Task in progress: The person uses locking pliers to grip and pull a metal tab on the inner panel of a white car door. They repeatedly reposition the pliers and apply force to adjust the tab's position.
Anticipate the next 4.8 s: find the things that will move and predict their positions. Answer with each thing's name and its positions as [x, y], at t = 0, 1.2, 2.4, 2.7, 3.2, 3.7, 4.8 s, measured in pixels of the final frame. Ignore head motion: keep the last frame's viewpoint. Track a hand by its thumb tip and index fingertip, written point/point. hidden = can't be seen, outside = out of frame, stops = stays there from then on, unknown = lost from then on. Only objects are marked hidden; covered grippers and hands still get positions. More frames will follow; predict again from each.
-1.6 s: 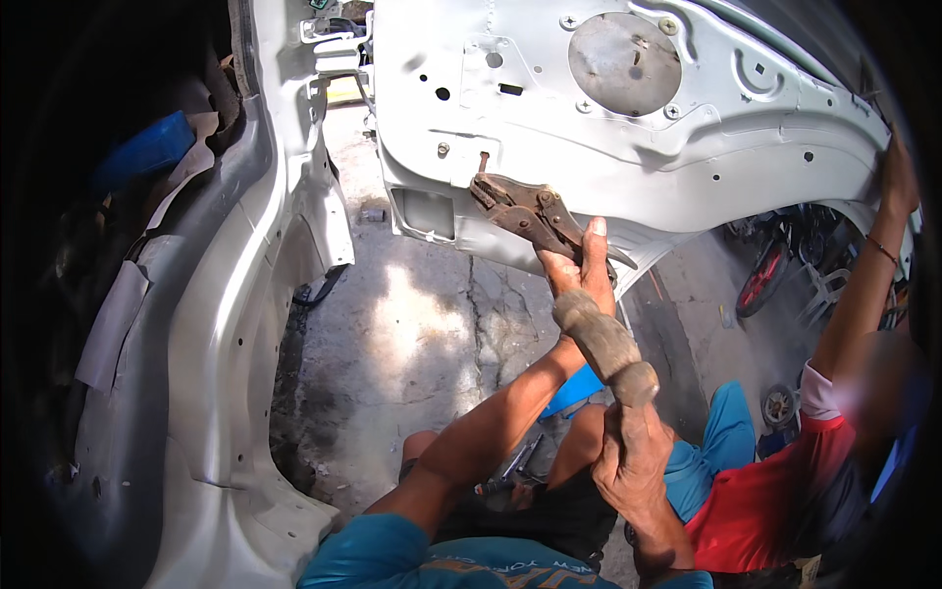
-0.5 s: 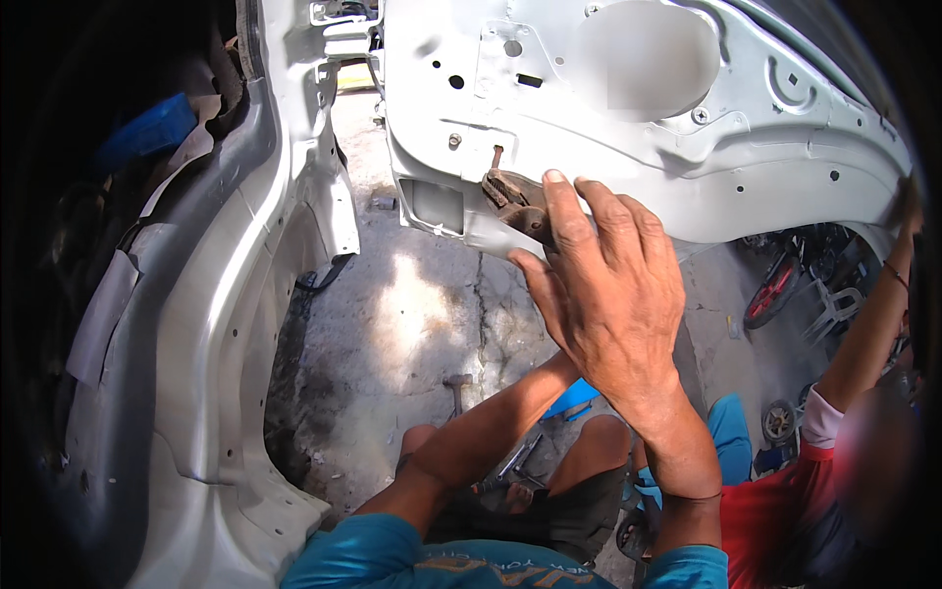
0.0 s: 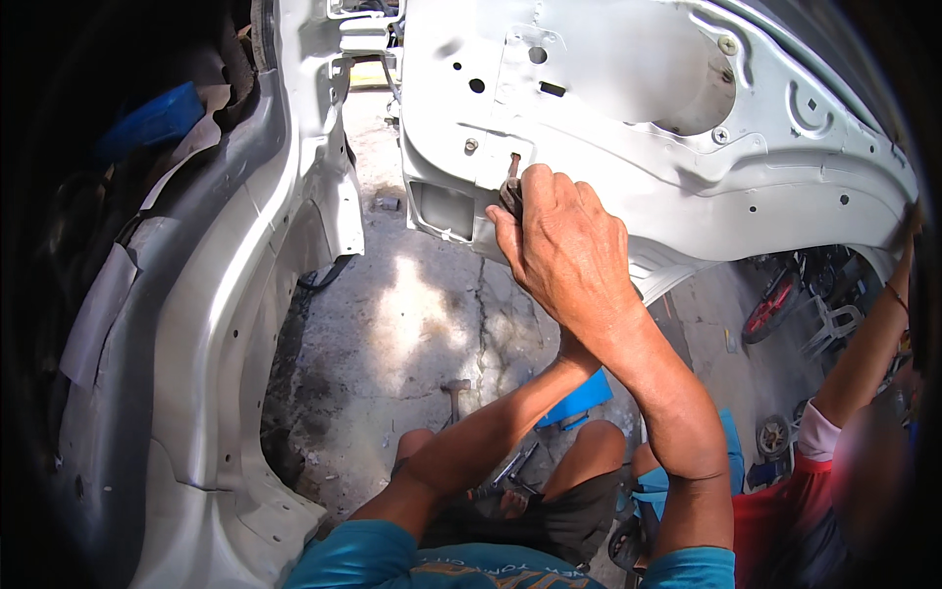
rusty locking pliers: [512, 199] [489, 204] hidden hidden hidden [363, 188] [352, 147]
left hand: [638, 298]/[607, 266] [505, 273]/[475, 241] [441, 252]/[417, 228] [420, 246]/[405, 239] [413, 219]/[381, 194] [394, 190]/[374, 159] [267, 129]/[289, 135]
right hand: [498, 214]/[540, 206] [461, 195]/[496, 206] [416, 244]/[442, 223] [432, 231]/[443, 233] [414, 203]/[414, 205] [394, 166]/[418, 169] [390, 164]/[416, 161]

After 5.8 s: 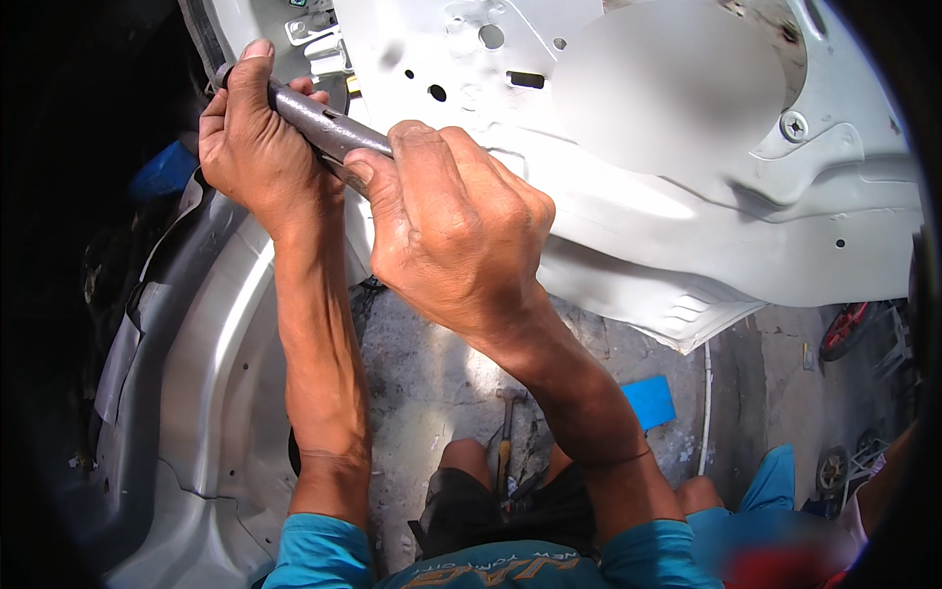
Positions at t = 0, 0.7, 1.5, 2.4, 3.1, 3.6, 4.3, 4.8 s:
rusty locking pliers: [336, 137] [360, 111] [308, 100] [318, 53] [370, 6] [459, 41] [461, 184] [467, 177]
left hand: [266, 50]/[253, 74] [292, 27]/[271, 55] [290, 55]/[289, 36] outside outside outside outside outside
right hand: [370, 164]/[398, 147] [382, 166]/[398, 113] [360, 176]/[367, 89] [360, 150]/[385, 58] [384, 118]/[457, 19] [426, 120]/[496, 30] [535, 177]/[479, 174] [478, 149]/[435, 164]

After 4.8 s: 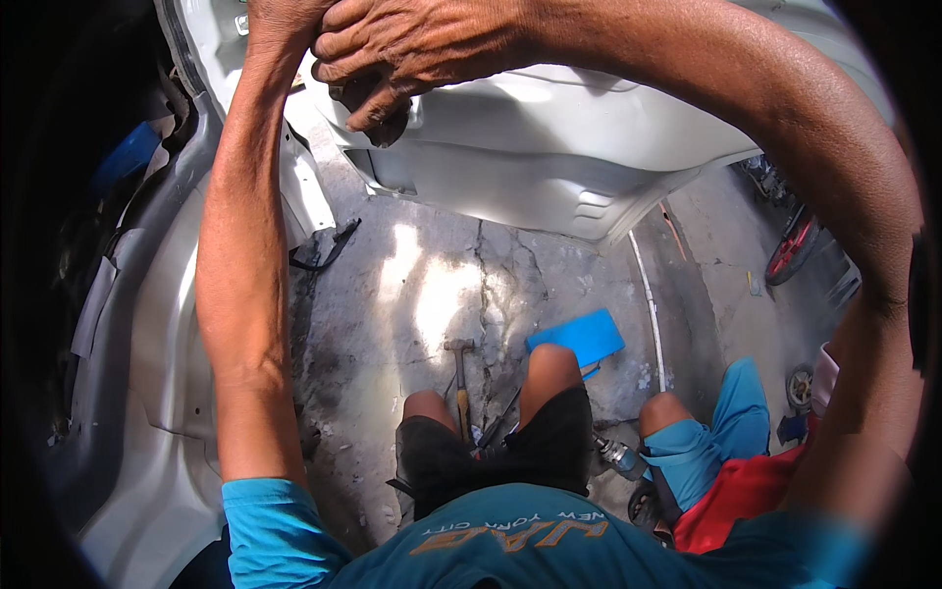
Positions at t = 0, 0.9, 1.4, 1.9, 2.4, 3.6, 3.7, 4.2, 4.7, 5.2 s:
rusty locking pliers: [371, 106] [373, 70] [366, 78] [385, 100] [385, 93] [401, 105] [395, 114] [462, 112] [452, 152] [453, 159]
left hand: outside [267, 57]/[326, 45] [275, 56]/[332, 53] [304, 55]/[350, 47] [289, 49]/[328, 36] [293, 41]/[333, 37] [285, 48]/[324, 45] [293, 44]/[345, 34] [303, 53]/[367, 48] [300, 54]/[369, 52]
right hand: [380, 89]/[348, 106] [389, 71]/[365, 91] [424, 69]/[393, 83] [452, 65]/[417, 71] [493, 63]/[456, 56] [518, 86]/[483, 67] [515, 93]/[483, 72] [567, 118]/[553, 83] [534, 195]/[554, 172] [511, 205]/[547, 188]

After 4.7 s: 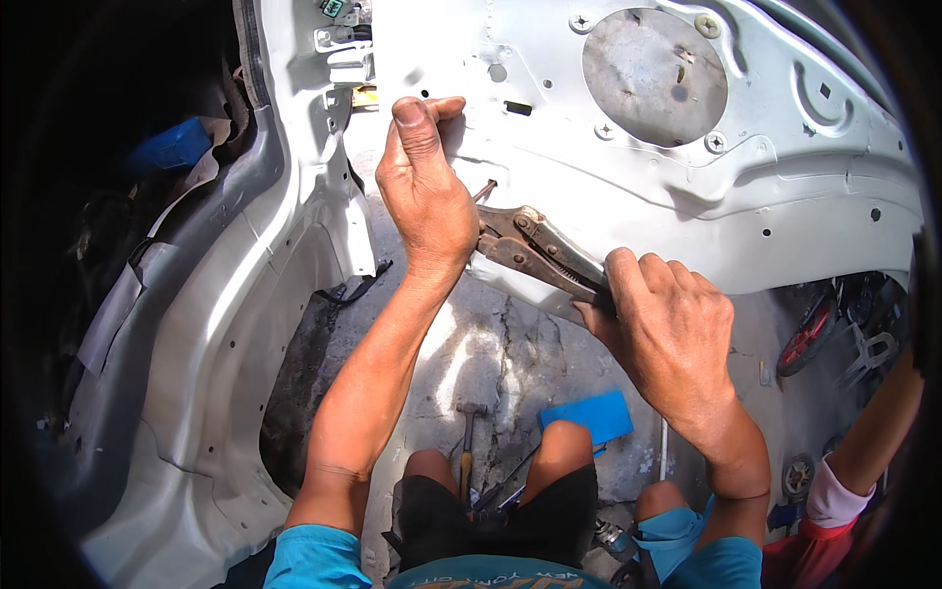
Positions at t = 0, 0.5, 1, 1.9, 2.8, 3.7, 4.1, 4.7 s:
rusty locking pliers: [537, 250] [537, 257] [524, 271] [513, 273] [488, 272] [466, 271] [461, 265] [457, 264]
left hand: [406, 103]/[462, 107] [402, 103]/[462, 113] [415, 97]/[457, 109] [436, 88]/[467, 103] [478, 100]/[472, 100] [514, 109]/[498, 82] [515, 110]/[504, 76] [528, 122]/[504, 87]
right hand: [600, 301]/[627, 285] [579, 311]/[614, 297] [548, 319]/[574, 308] [506, 311]/[519, 298] [462, 296]/[479, 291] [407, 276]/[416, 255] [387, 268]/[393, 253] [374, 260]/[379, 258]

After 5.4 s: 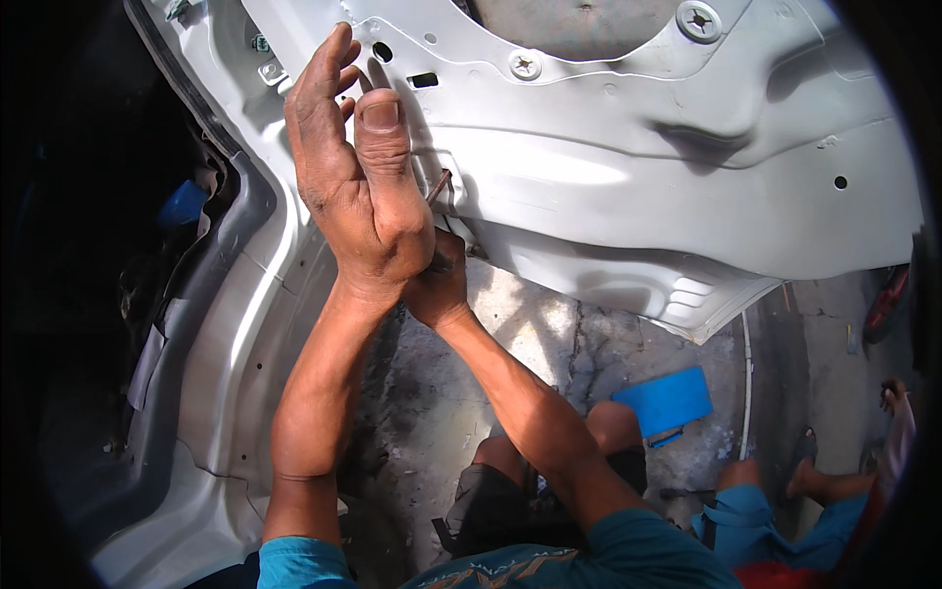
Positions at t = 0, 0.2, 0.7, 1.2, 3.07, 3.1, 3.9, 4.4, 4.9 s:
rusty locking pliers: [437, 261] [438, 264] [430, 257] hidden hidden hidden [410, 224] [421, 218] hidden
thin rusty metal rod: [439, 186] [440, 185] [436, 184] [439, 186] hidden hidden [440, 198] [461, 189] hidden
left hand: [377, 103]/[342, 31] [385, 103]/[344, 28] [383, 98]/[366, 32] [389, 95]/[381, 28] [438, 102]/[423, 45] [436, 99]/[424, 43] [305, 131]/[306, 90] [439, 245]/[391, 189] [453, 226]/[417, 194]
right hand: [387, 253]/[391, 248] [384, 254]/[386, 243] [370, 242]/[378, 231] [366, 235]/[378, 231] [395, 232]/[399, 210] [398, 231]/[403, 207] [398, 233]/[393, 203] [412, 229]/[408, 197] [352, 249]/[361, 228]

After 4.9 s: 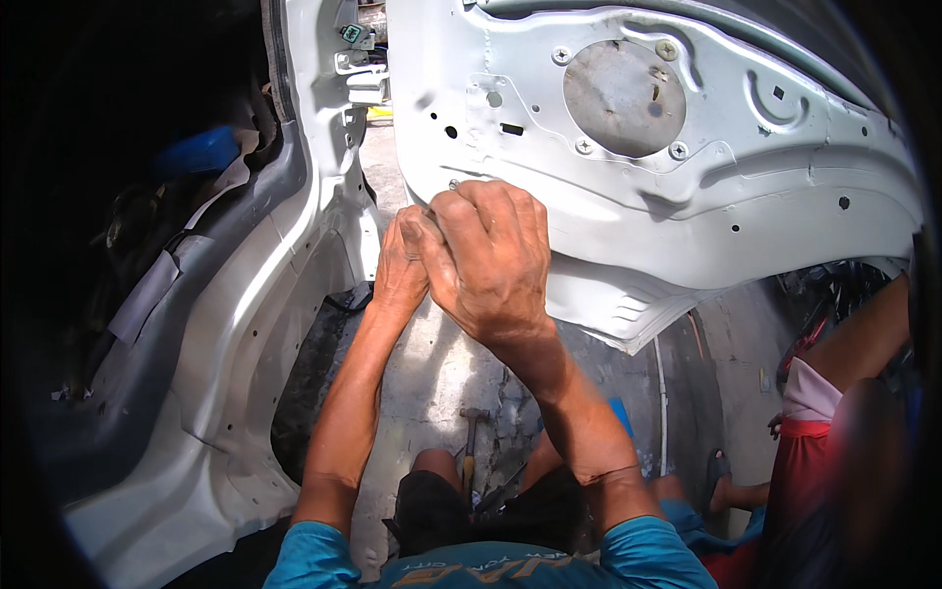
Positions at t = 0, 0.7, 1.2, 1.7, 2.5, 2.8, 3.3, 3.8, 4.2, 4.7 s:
left hand: [450, 241]/[426, 208] [447, 248]/[430, 213] [436, 264]/[416, 231] [422, 251]/[409, 225] [407, 242]/[386, 222] [396, 225]/[379, 205] [383, 186]/[372, 166] [365, 173]/[359, 159] [354, 172]/[350, 157] [353, 165]/[357, 145]
right hand: [417, 228]/[440, 212] [412, 207]/[416, 212] [416, 220]/[421, 221] [408, 198]/[411, 197] [394, 195]/[397, 193] [389, 191]/[393, 188] [387, 177]/[404, 178] [387, 167]/[404, 171] [397, 170]/[413, 176] [402, 167]/[417, 176]

